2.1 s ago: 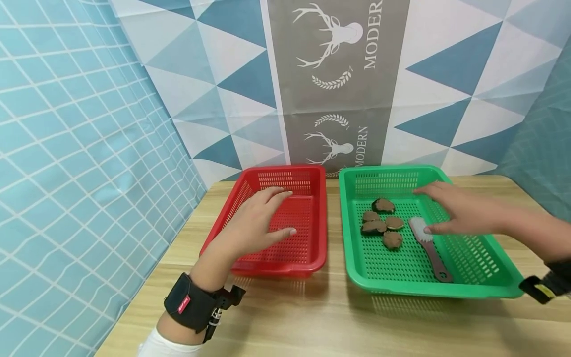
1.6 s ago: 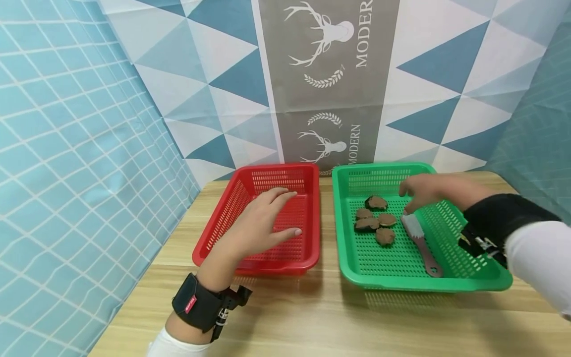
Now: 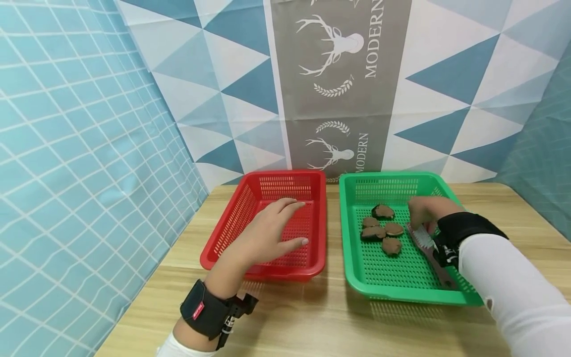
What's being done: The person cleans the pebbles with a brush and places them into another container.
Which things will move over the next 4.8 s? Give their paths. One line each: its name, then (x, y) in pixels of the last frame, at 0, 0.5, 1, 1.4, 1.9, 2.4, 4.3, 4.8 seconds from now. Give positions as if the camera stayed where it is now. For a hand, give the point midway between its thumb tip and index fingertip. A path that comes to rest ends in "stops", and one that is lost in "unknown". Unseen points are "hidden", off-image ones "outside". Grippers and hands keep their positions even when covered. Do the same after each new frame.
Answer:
pink scrub brush with white bristles: (428, 252) (428, 247) (418, 217) (423, 209) (439, 196) (460, 188) stops
muddy brown pebble: (392, 246) (392, 246) (392, 246) (392, 246) (392, 246) (392, 246) hidden (421, 241)
left hand: (301, 225) (301, 227) (305, 226) (304, 227) (316, 223) (356, 203) unknown
right hand: (410, 230) (405, 220) (395, 186) (400, 172) (419, 181) (440, 186) (442, 185) (442, 182)

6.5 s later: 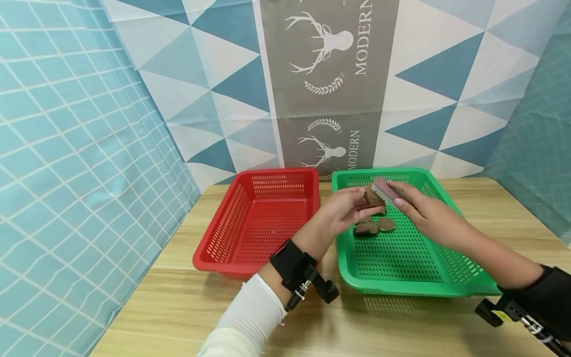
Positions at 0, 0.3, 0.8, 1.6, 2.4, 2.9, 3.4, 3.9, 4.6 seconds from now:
pink scrub brush with white bristles: (398, 201) (398, 195) (406, 199) (397, 199) (395, 199) (396, 195) (397, 193) (402, 190) (400, 196)
right hand: (391, 190) (396, 194) (399, 197) (403, 206) (405, 207) (404, 202) (405, 200) (412, 199) (407, 205)

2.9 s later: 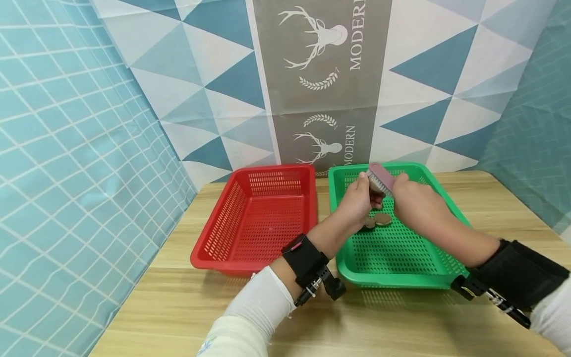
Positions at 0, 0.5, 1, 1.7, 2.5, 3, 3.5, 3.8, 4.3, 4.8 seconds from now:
pink scrub brush with white bristles: (392, 189) (393, 188) (398, 185) (395, 191) (401, 190) (402, 192) (409, 187) (397, 193) (401, 193) (401, 198)
muddy brown pebble: (375, 189) (378, 190) (378, 188) (375, 192) (387, 197) (380, 191) (380, 191) (374, 189) (372, 187) (369, 186)
right hand: (400, 196) (400, 195) (408, 193) (403, 200) (409, 199) (411, 203) (418, 196) (407, 202) (409, 205) (412, 207)

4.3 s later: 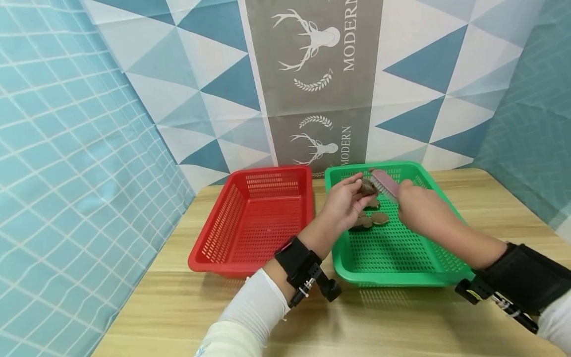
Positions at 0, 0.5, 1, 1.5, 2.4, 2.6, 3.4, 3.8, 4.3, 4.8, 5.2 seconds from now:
pink scrub brush with white bristles: (396, 192) (396, 198) (398, 197) (397, 192) (396, 194) (395, 199) (395, 196) (385, 197) (390, 208) (403, 203) (405, 202)
muddy brown pebble: (368, 187) (365, 186) (364, 185) (367, 186) (364, 186) (361, 184) (357, 184) (356, 187) (356, 187) (356, 187) (353, 195)
left hand: (360, 176) (358, 174) (356, 176) (359, 176) (355, 178) (351, 176) (347, 173) (354, 174) (349, 177) (360, 183) (359, 193)

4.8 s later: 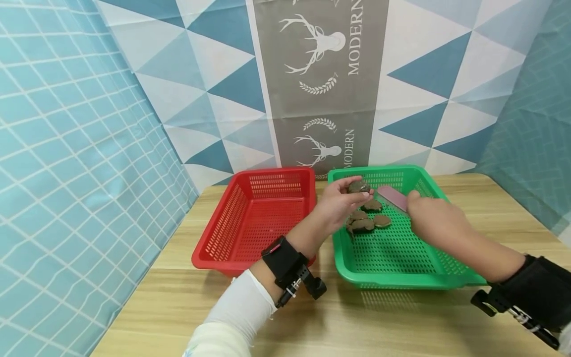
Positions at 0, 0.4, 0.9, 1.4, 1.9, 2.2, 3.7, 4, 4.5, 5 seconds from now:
pink scrub brush with white bristles: (405, 205) (407, 204) (406, 207) (405, 206) (406, 206) (409, 207) (408, 206) (411, 201) (416, 199) (423, 199)
muddy brown pebble: (359, 187) (356, 195) (333, 199) (290, 193) (288, 215) (293, 224) stops
left hand: (363, 184) (362, 194) (337, 203) (291, 196) (285, 220) (288, 227) (291, 205) (327, 196) (372, 202) (384, 219)
right hand: (414, 206) (416, 210) (415, 213) (414, 209) (415, 211) (416, 213) (416, 211) (418, 207) (423, 206) (430, 207)

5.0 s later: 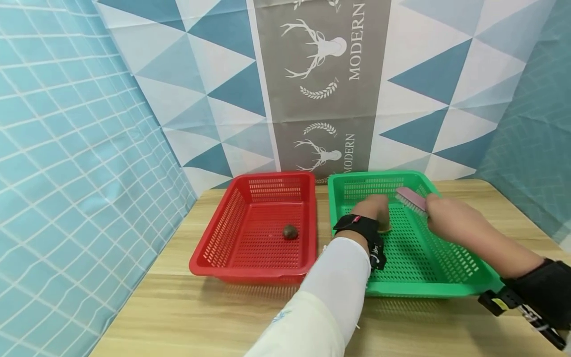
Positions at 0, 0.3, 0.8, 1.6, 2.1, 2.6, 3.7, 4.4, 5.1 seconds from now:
pink scrub brush with white bristles: (425, 206) (430, 207) (432, 209) (429, 200) (424, 207) (417, 204) (401, 199) (398, 199) (394, 192)
muddy brown pebble: (385, 228) (387, 223) (391, 215) (385, 200) (372, 204) (376, 203) (369, 192) (368, 188) (367, 185)
left hand: (385, 226) (384, 229) (390, 216) (386, 204) (378, 205) (379, 203) (372, 191) (371, 187) (369, 183)
right hand: (431, 214) (437, 216) (439, 218) (435, 210) (430, 214) (421, 211) (405, 208) (403, 205) (397, 197)

